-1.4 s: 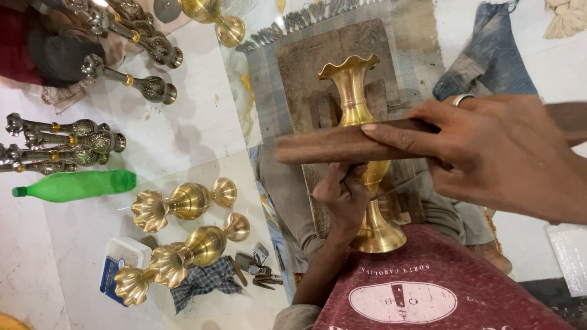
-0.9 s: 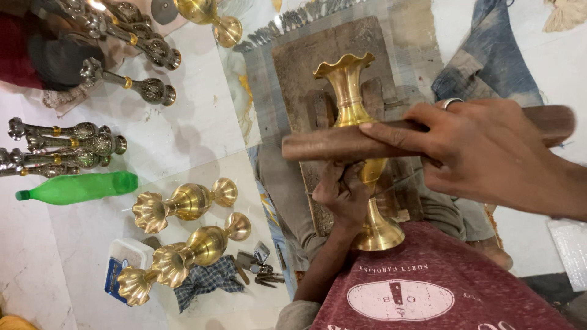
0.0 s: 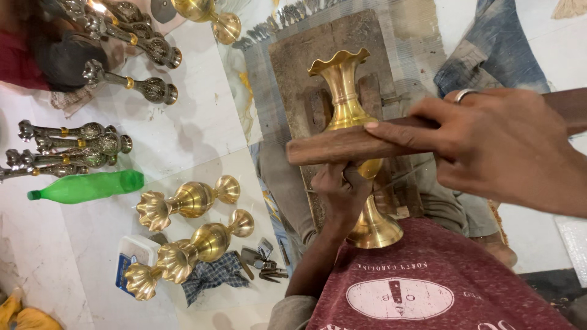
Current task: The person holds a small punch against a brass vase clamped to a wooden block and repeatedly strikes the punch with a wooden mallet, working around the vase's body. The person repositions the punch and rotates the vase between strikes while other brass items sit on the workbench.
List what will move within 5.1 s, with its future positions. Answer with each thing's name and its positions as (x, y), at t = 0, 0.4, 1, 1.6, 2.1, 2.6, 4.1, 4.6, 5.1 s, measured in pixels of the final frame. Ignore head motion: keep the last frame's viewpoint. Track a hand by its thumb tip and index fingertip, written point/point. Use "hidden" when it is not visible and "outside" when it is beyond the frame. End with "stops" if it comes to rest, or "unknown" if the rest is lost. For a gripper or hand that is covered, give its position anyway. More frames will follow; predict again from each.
wooden mallet stick: (440, 131) (454, 129) (473, 115) (435, 186) (417, 154) (454, 148) (452, 140) (460, 191) (439, 162)
small metal punch: hidden hidden (380, 141) (372, 151) (352, 155) hidden (374, 145) (402, 166) (368, 155)
left hand: (357, 163)/(354, 151) (368, 164)/(360, 137) (362, 169)/(379, 136) (376, 155)/(384, 142) (358, 178)/(349, 144) (351, 176)/(346, 158) (364, 175)/(373, 143) (387, 170)/(401, 152) (353, 175)/(362, 145)
right hand: (440, 157)/(380, 125) (454, 153)/(408, 114) (475, 160)/(469, 112) (436, 221)/(448, 182) (439, 179)/(435, 145) (456, 169)/(400, 138) (471, 168)/(450, 136) (453, 212)/(473, 176) (457, 196)/(462, 157)

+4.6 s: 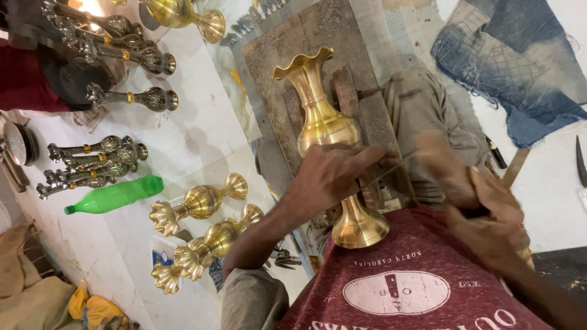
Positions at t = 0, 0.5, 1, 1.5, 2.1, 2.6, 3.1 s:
wooden mallet stick: (454, 179) (425, 152) (435, 152) (443, 167) (439, 149) (428, 188) (413, 237)
small metal punch: (385, 160) (349, 152) hidden hidden hidden (300, 155) (271, 191)
left hand: (371, 166)/(381, 146) (337, 173)/(340, 144) (340, 177)/(340, 154) (355, 175)/(342, 172) (348, 177)/(347, 155) (316, 161)/(308, 153) (277, 179)/(268, 177)
right hand: (447, 200)/(465, 163) (448, 186)/(448, 146) (456, 182)/(422, 147) (446, 191)/(429, 162) (460, 180)/(434, 141) (437, 215)/(426, 181) (432, 240)/(393, 212)

